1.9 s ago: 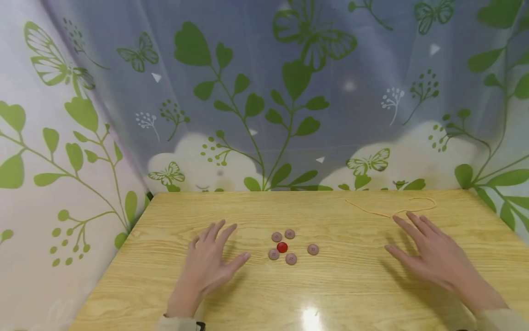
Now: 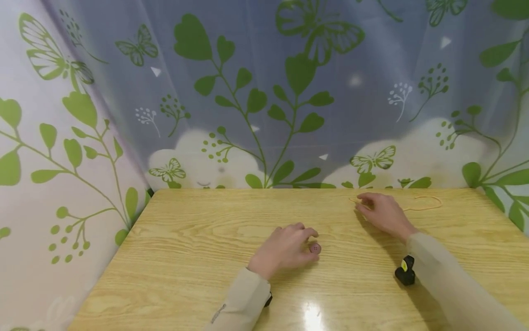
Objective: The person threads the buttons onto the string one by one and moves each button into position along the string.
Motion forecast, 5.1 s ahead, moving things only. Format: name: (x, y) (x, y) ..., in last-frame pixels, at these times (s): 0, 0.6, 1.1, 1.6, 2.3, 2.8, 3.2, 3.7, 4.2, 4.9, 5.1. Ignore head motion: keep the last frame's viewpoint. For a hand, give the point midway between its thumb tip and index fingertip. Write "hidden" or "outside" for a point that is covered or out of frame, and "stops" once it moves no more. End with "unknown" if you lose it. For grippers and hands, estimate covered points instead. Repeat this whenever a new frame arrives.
mauve button: (315, 247) (314, 248) (315, 246) (315, 245) (314, 234) (314, 230) (313, 227) (315, 228) (318, 230) (321, 231) (322, 232)
yellow string: (411, 209) (407, 208) (407, 209) (409, 209) (405, 213) (400, 219) (396, 223) (390, 227) (387, 228) (384, 230) (384, 230)
left hand: (313, 239) (315, 246) (314, 244) (311, 241) (312, 234) (313, 229) (313, 226) (314, 226) (315, 228) (319, 230) (320, 230)
right hand: (351, 200) (348, 203) (349, 206) (351, 211) (349, 215) (343, 218) (339, 223) (333, 229) (329, 232) stops

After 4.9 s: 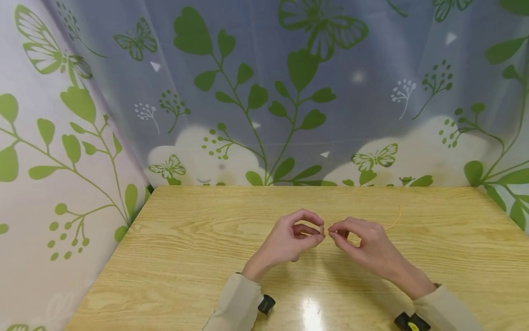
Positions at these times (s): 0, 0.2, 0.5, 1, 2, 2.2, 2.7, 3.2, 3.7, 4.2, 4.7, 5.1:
mauve button: (322, 230) (323, 230) (325, 231) (326, 232) (329, 231) (330, 231) (329, 232) (324, 232) (325, 232) (327, 236) (331, 236) (333, 237)
yellow string: (387, 229) (386, 230) (386, 230) (385, 230) (386, 230) (386, 230) (385, 230) (359, 244) (356, 243) (353, 244) stops

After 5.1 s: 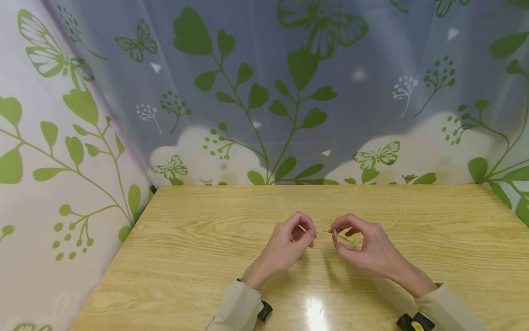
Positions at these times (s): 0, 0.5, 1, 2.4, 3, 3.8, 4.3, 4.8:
mauve button: (335, 236) (337, 236) (341, 237) (353, 237) (363, 239) (375, 240) (382, 239) (392, 239)
yellow string: (354, 239) (353, 240) (352, 239) (342, 234) (341, 232) (339, 232) stops
left hand: (313, 229) (308, 228) (302, 226) (288, 222) (286, 221) (283, 219) (282, 219) (278, 219)
right hand: (331, 233) (333, 233) (337, 233) (348, 234) (357, 236) (368, 237) (374, 237) (383, 236)

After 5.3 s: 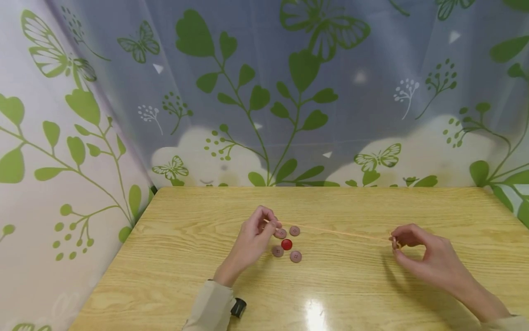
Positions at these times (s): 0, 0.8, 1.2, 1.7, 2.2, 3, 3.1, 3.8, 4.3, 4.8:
mauve button: (394, 243) (394, 244) (396, 244) (397, 247) (389, 254) stops
yellow string: (336, 232) (333, 232) (332, 233) (332, 236) (331, 243) (332, 249) (333, 249) (334, 249) (330, 248) (327, 247)
left hand: (275, 220) (269, 217) (265, 217) (263, 217) (270, 221) (286, 227) (287, 229) (291, 231) stops
right hand: (386, 241) (386, 243) (389, 242) (389, 244) (382, 253) (374, 248) (371, 248) (335, 243) (313, 240) (304, 239)

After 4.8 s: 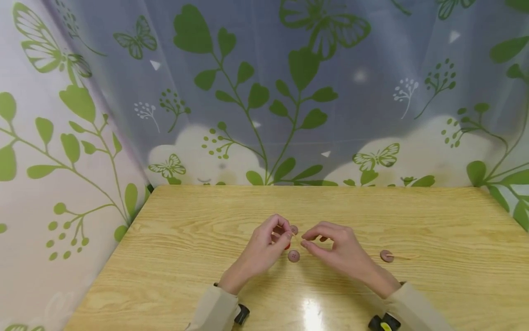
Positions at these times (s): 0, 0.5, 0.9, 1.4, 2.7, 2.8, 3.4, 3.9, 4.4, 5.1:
yellow string: (325, 246) (320, 245) (318, 245) (319, 243) (324, 241) (324, 241) (333, 238) (341, 240) (345, 240) (345, 241)
left hand: (289, 231) (290, 231) (290, 231) (291, 232) (295, 234) (296, 234) (295, 235) (296, 246) (295, 250) (293, 252)
right hand: (302, 238) (298, 238) (296, 238) (303, 239) (303, 237) (303, 236) (310, 236) (317, 236) stops

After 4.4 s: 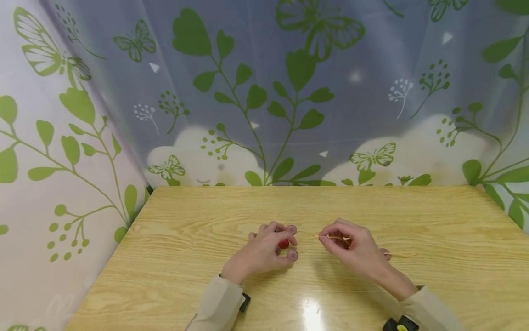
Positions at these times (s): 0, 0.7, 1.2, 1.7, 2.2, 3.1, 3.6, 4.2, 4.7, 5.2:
mauve button: (292, 255) (292, 255) (291, 251) (293, 240) (293, 230) (296, 229) (302, 232) (304, 233) (307, 234) (309, 234)
left hand: (293, 249) (291, 251) (292, 245) (294, 236) (292, 230) (295, 227) (300, 229) (303, 230) stops

